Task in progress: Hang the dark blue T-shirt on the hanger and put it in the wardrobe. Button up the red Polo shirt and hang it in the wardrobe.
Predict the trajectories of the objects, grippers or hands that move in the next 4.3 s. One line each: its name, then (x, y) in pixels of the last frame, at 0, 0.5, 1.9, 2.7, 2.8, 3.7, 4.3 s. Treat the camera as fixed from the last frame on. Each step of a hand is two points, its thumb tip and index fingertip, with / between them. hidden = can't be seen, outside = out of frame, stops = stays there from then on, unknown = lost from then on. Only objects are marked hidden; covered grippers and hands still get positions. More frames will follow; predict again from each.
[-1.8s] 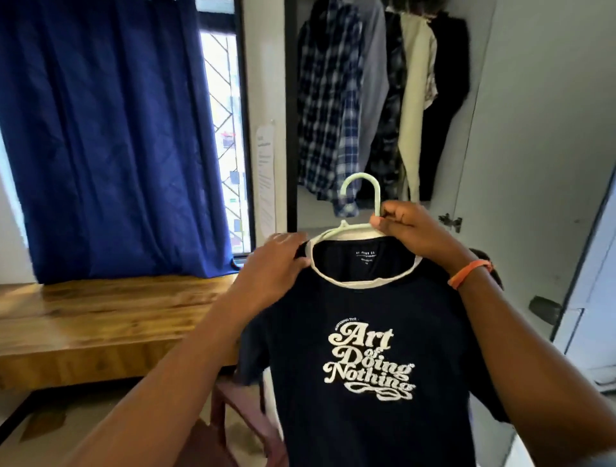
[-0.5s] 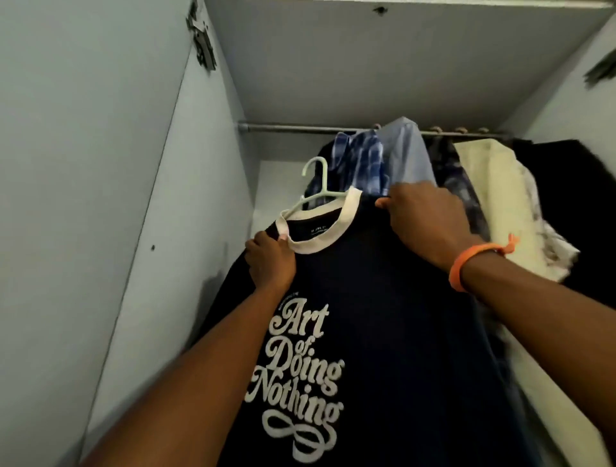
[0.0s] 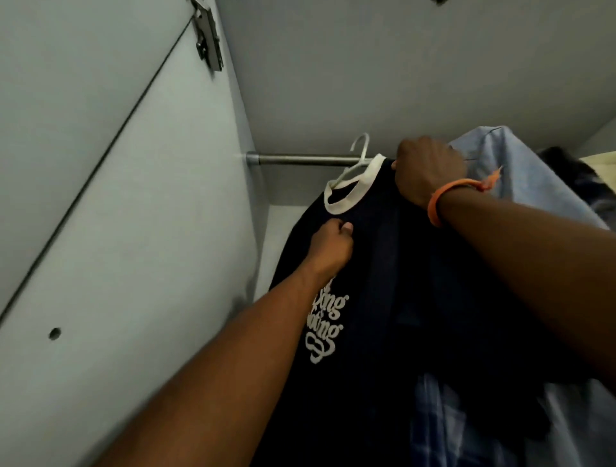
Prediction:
dark blue printed T-shirt: (351, 323) (371, 324) hidden hidden hidden hidden hidden
white plastic hanger: (360, 163) (358, 176) hidden hidden hidden hidden hidden
left hand: (347, 224)/(349, 235) (354, 240)/(350, 245) unknown
right hand: (409, 157)/(412, 155) (405, 166)/(404, 166) unknown

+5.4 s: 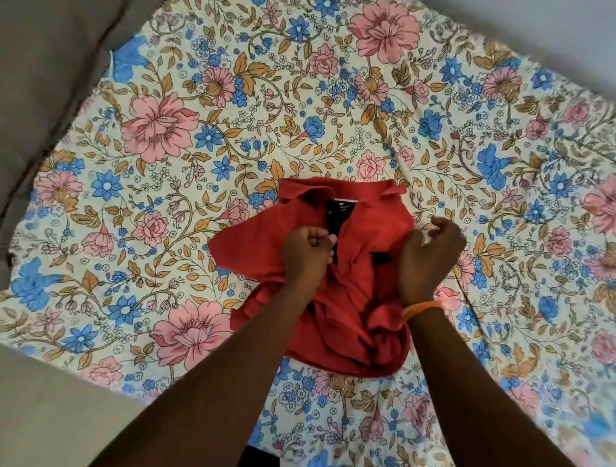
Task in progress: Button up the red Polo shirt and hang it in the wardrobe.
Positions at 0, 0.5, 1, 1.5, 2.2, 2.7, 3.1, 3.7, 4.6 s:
red polo shirt: (337, 279) (324, 274) (327, 276) (331, 277) (332, 282) (331, 276) stops
left hand: (330, 237)/(328, 236) (331, 231)/(334, 238) (330, 240)/(336, 245) (342, 238)/(342, 245) (338, 237)/(343, 247) (335, 236)/(332, 243) (331, 213)/(334, 207) (338, 208)/(339, 220) (335, 213)/(337, 225)
right hand: (414, 233)/(420, 227) (353, 234)/(347, 238) (348, 244)/(338, 249) (341, 245)/(340, 247) (349, 245)/(345, 247) (354, 218)/(353, 230) (352, 218)/(350, 228) (351, 213)/(346, 227) (342, 225)/(338, 227)

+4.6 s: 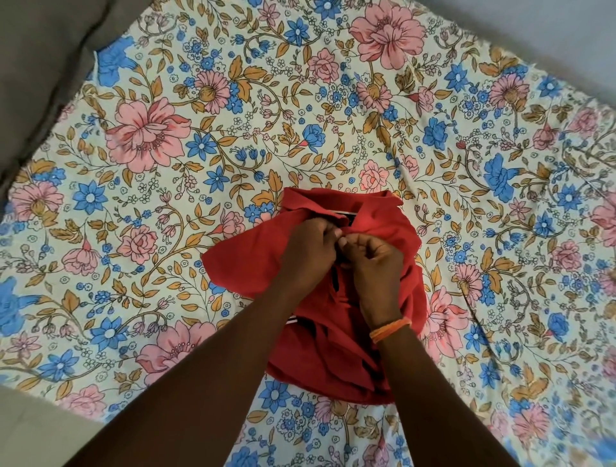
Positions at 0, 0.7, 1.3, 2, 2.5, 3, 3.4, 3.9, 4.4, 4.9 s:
red polo shirt: (329, 294) (331, 295) (330, 294) (317, 270) (317, 270) (317, 270) (317, 270) (334, 295) (327, 295) (356, 296)
metal wire hanger: hidden hidden hidden hidden outside outside (610, 252) (533, 235) (417, 161) outside
left hand: (338, 228)/(339, 241) (329, 224)/(331, 228) (339, 248)/(335, 263) (451, 297)/(447, 288) (473, 323)/(491, 276) (473, 320)/(492, 270) (474, 326)/(490, 275) (388, 179)/(382, 166) (327, 194)/(319, 190) (403, 158)/(415, 157)
right hand: (345, 241)/(341, 243) (345, 237)/(333, 247) (344, 266)/(338, 254) (457, 275)/(451, 275) outside (608, 286)/(608, 265) (595, 274)/(604, 262) (538, 255)/(532, 241) (453, 170)/(447, 169) outside

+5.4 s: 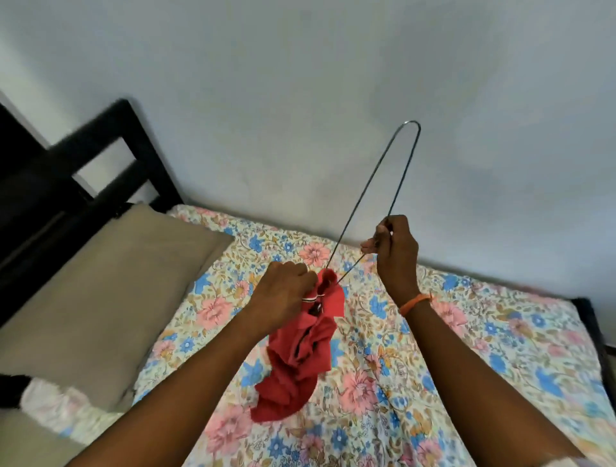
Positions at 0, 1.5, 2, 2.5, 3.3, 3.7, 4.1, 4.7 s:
red polo shirt: (298, 347) (344, 349) (368, 354) (373, 361) (372, 398) (397, 394) (412, 385) (494, 422)
metal wire hanger: (366, 221) (362, 255) (389, 282) (391, 281) (414, 267) (436, 263) (434, 242) (506, 205)
left hand: (303, 285)/(309, 287) (334, 232)/(334, 230) (355, 261)/(359, 251) (342, 257)/(357, 249) (394, 254)/(398, 241) (414, 274)/(419, 271) (414, 239)/(414, 238) (439, 208)/(454, 186)
right hand: (386, 226)/(381, 230) (420, 287)/(415, 284) (438, 314)/(438, 317) (419, 295)/(438, 299) (428, 257)/(419, 245) (441, 238)/(446, 222) (483, 286)/(489, 292) outside

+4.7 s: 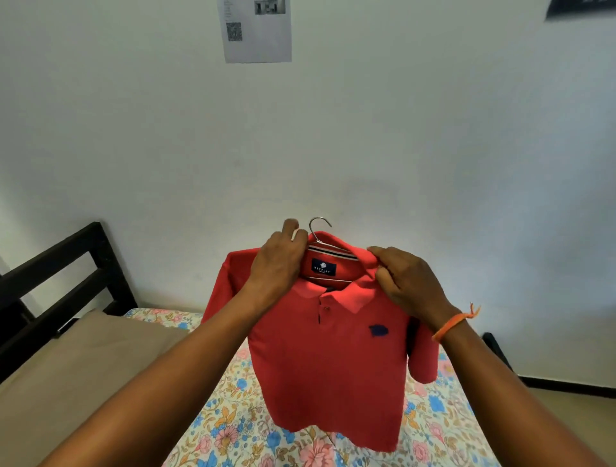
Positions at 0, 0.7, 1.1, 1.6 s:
red polo shirt: (327, 347) outside hidden hidden
metal wire hanger: (321, 245) (521, 312) hidden hidden
left hand: (291, 249)/(297, 239) (483, 298)/(471, 285) unknown
right hand: (379, 266)/(368, 249) outside unknown

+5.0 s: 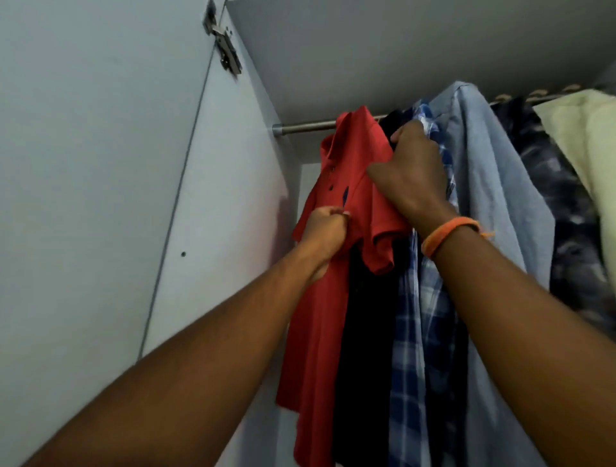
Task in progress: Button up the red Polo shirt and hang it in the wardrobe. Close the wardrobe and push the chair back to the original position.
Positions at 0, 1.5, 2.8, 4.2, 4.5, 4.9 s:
wardrobe door with task sheet: (87, 202) hidden outside outside stops

